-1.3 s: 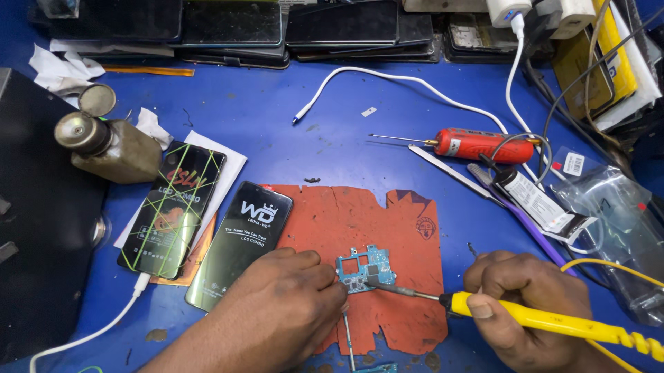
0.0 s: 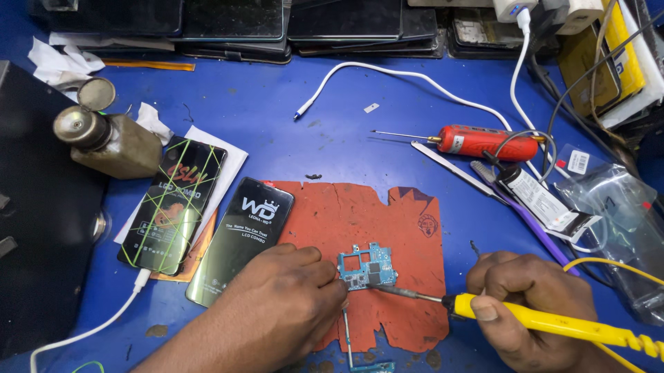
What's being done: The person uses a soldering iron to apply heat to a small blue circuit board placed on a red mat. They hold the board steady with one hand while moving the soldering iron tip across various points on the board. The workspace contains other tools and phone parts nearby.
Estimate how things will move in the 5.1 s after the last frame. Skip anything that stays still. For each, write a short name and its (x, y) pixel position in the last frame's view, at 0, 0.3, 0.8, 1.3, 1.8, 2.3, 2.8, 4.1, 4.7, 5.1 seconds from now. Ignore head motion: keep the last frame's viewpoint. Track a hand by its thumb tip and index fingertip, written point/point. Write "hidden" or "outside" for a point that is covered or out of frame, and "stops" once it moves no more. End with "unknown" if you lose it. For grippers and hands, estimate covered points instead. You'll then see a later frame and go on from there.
yellow soldering iron: (516, 315) (516, 315) (513, 319) (525, 310) (530, 307) stops
left hand: (323, 327)/(320, 310) (329, 323)/(323, 310) (331, 321)/(325, 308) (329, 323)/(323, 310) (327, 322)/(323, 310) (328, 323)/(322, 311) (330, 320)/(325, 305) (340, 296)/(333, 253) stops
right hand: (482, 300)/(493, 294) (483, 299)/(493, 293) (476, 300)/(492, 298) (497, 292)/(506, 289) (500, 284)/(511, 288) (502, 288)/(511, 294) (499, 283)/(509, 289) (498, 281)/(513, 284) stops

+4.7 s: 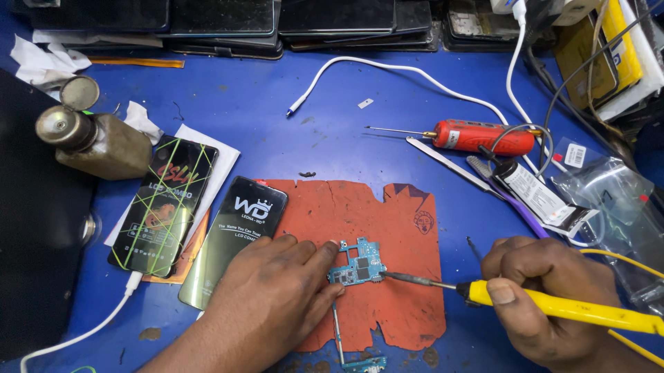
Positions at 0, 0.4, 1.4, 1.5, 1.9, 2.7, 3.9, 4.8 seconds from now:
right hand: (500, 279)/(511, 279) (498, 282)/(512, 284) (492, 281)/(503, 282) (487, 276)/(502, 281) (490, 278)/(504, 280) (485, 278)/(499, 283) (495, 282)/(509, 282) (487, 281)/(501, 278)

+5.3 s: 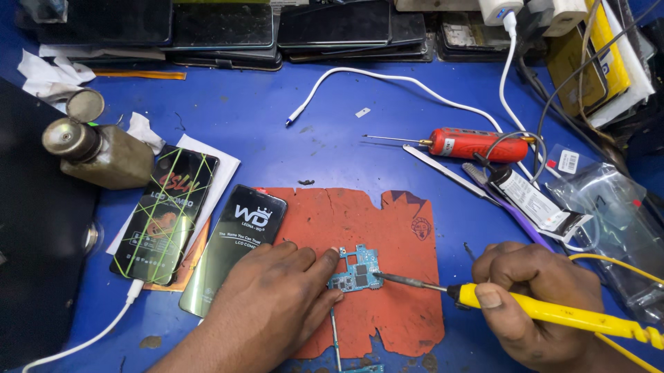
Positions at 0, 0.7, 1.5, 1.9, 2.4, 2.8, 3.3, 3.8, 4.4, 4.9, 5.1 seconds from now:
yellow soldering iron: (520, 306) (521, 308) (521, 311) (521, 311) (519, 316) (521, 315) (523, 315) (519, 320) (516, 335) (523, 325) (521, 325)
right hand: (485, 285)/(498, 285) (486, 285)/(501, 285) (489, 289)/(501, 287) (487, 289)/(499, 286) (485, 296)/(499, 293) (485, 293)/(498, 291) (489, 292)/(502, 287) (475, 299)/(495, 295) (472, 311)/(493, 306) (488, 303)/(511, 309) (471, 299)/(496, 308)

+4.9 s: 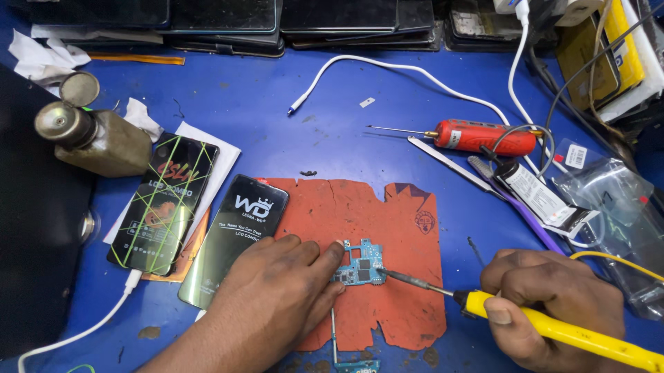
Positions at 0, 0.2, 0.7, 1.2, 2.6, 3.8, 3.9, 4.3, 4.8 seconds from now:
yellow soldering iron: (526, 320) (524, 320) (520, 328) (532, 316) (516, 346) (442, 366) (440, 367) (520, 357) (521, 342)
right hand: (490, 298)/(514, 304) (474, 294)/(499, 303) (478, 302)/(502, 301) (498, 293)/(517, 281) (471, 315)/(495, 318) (462, 365)/(459, 349) (470, 360)/(461, 343) (494, 353)/(520, 339) (475, 308)/(498, 309)

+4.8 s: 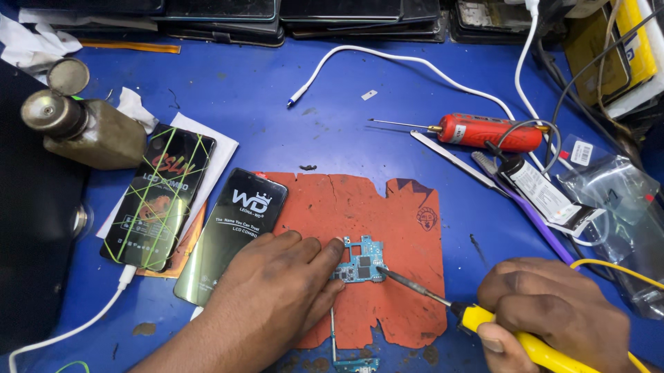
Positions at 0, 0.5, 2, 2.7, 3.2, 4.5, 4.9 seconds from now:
yellow soldering iron: (524, 343) (525, 343) (523, 345) (524, 344) (524, 345) (536, 305) (530, 307)
right hand: (477, 307)/(501, 309) (478, 305)/(500, 307) (478, 314)/(504, 311) (473, 307)/(498, 307) (488, 309)/(510, 311) (494, 310)/(487, 281) (490, 301)/(499, 277)

